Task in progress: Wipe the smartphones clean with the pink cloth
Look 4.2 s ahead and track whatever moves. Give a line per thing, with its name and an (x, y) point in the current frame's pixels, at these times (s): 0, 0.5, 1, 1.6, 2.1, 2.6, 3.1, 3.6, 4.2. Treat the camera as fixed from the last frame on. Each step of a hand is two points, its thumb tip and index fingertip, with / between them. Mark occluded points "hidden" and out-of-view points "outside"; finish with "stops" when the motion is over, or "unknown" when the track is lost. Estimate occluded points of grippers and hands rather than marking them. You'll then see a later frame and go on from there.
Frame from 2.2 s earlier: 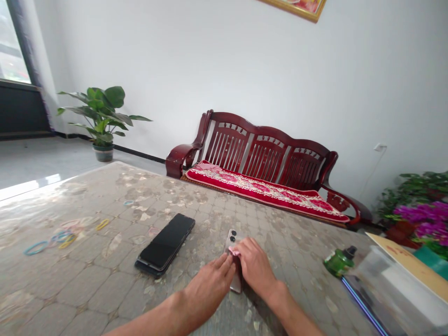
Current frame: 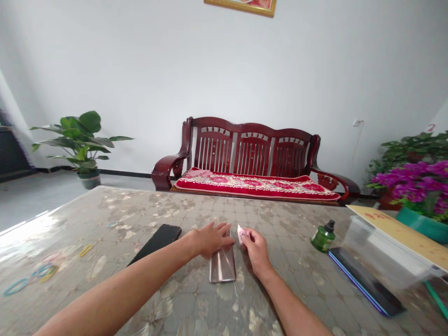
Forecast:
rose-silver smartphone: (223, 256) (221, 243) (223, 250) stops
small pink cloth: (242, 234) (248, 230) (238, 237) (228, 230) (220, 233) (217, 234) (213, 243) (212, 250) (218, 235)
left hand: (209, 255)/(235, 243) (214, 252)/(212, 239) (214, 287)/(221, 259) (216, 282)/(227, 268) (214, 278)/(226, 263) stops
right hand: (242, 234)/(239, 233) (247, 230)/(244, 230) (236, 237)/(231, 237) (229, 228)/(225, 236) (224, 231)/(219, 237) (219, 231)/(215, 238) (214, 239)/(213, 245) (215, 247)/(212, 256) (220, 234)/(217, 241)

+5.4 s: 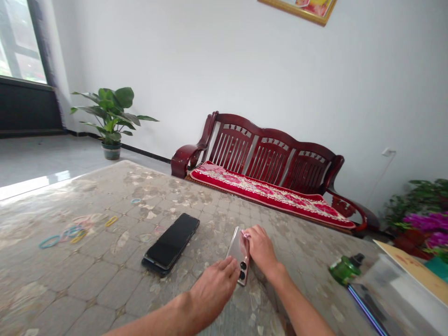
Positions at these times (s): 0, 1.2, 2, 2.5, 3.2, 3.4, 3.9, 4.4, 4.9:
rose-silver smartphone: (239, 256) (240, 255) (234, 250) (217, 239) (237, 261) stops
small pink cloth: (246, 235) (254, 248) (262, 244) (262, 244) (253, 251) (253, 251) (253, 252) (240, 255) (239, 241)
left hand: (228, 287)/(240, 271) (245, 290)/(241, 268) (232, 272)/(239, 246) (213, 243)/(215, 241) (224, 288)/(234, 249) (225, 293)/(235, 252) (227, 294)/(234, 262) (231, 294)/(239, 275) (235, 296)/(239, 275)
right hand: (248, 234)/(244, 239) (253, 247)/(248, 247) (263, 243)/(257, 240) (263, 243)/(257, 241) (253, 250)/(248, 249) (254, 250)/(249, 250) (254, 250)/(249, 252) (246, 258)/(239, 263) (244, 241)/(237, 245)

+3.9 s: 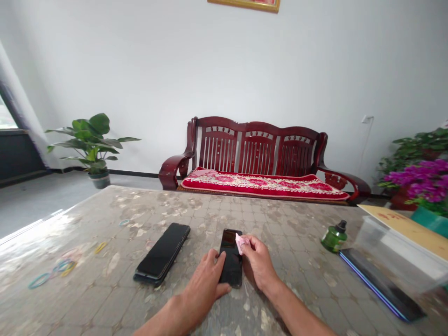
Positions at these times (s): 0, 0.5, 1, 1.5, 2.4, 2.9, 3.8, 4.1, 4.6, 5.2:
small pink cloth: (242, 243) (231, 249) (230, 236) (225, 229) (224, 235) (224, 241) (229, 238) (232, 234) (233, 247) (227, 233)
left hand: (223, 288)/(227, 257) (226, 287)/(233, 268) (231, 288)/(233, 268) stops
right hand: (241, 241)/(238, 244) (236, 250)/(231, 257) (234, 235)/(229, 240) (229, 228)/(224, 234) (229, 232)/(224, 239) (226, 239)/(224, 247) (232, 235)/(230, 244) (235, 233)/(233, 239) (236, 244)/(233, 252) (229, 231)/(227, 238)

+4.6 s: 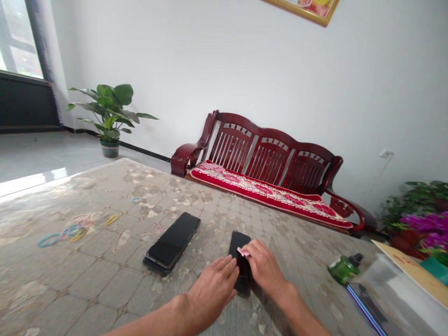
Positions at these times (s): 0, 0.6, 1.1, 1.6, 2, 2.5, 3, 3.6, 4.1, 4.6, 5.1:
small pink cloth: (243, 252) (238, 236) (233, 236) (233, 240) (234, 252) (244, 250) (238, 242) (232, 241) (234, 249) (243, 249) (244, 253)
right hand: (246, 250)/(242, 257) (241, 235)/(236, 241) (237, 236)/(233, 242) (237, 238)/(233, 246) (239, 249)/(233, 256) (247, 248)/(243, 256) (243, 240)/(239, 247) (235, 239)/(232, 246) (237, 246)/(233, 253) (244, 246)/(242, 253) (247, 252)/(243, 260)

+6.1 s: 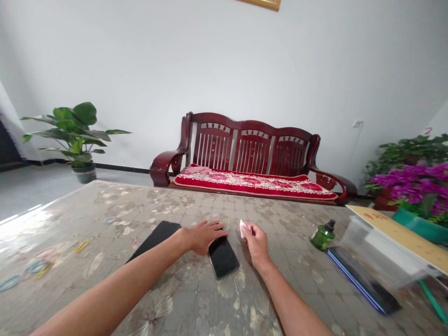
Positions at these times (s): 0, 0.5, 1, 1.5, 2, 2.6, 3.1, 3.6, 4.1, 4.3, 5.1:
rose-silver smartphone: (221, 253) (215, 244) (221, 255) stops
small pink cloth: (244, 229) (246, 228) (227, 245) (229, 228) (222, 228) (216, 235) (214, 239) (213, 242) (221, 224) (230, 226) (230, 245)
left hand: (206, 250)/(228, 237) (207, 256)/(206, 239) (210, 289)/(220, 271) (211, 285)/(223, 273) (213, 286)/(222, 274) (217, 286)/(222, 272) (216, 286)/(222, 271) (214, 287)/(222, 271) stops
right hand: (243, 227)/(242, 229) (244, 226)/(242, 227) (227, 244)/(224, 249) (231, 227)/(225, 233) (224, 227)/(220, 234) (218, 232)/(215, 240) (217, 236)/(213, 244) (215, 238)/(213, 245) (223, 222)/(220, 227) (232, 225)/(229, 230) (231, 244)/(227, 251)

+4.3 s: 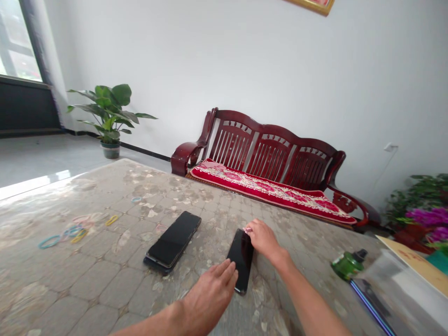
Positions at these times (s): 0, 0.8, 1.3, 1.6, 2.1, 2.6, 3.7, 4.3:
small pink cloth: (248, 230) (249, 250) (243, 232) (236, 239) (235, 238) (233, 238) (232, 231) (237, 229)
left hand: (225, 288)/(239, 276) (226, 289)/(238, 277) (227, 289)/(238, 275) (229, 289)/(237, 274) (230, 289)/(238, 272) (232, 290)/(238, 272) stops
right hand: (250, 230)/(246, 234) (251, 250)/(246, 256) (245, 232)/(241, 239) (238, 236)/(234, 243) (236, 235)/(235, 243) (237, 236)/(232, 242) (238, 229)/(233, 234) (238, 237)/(234, 243)

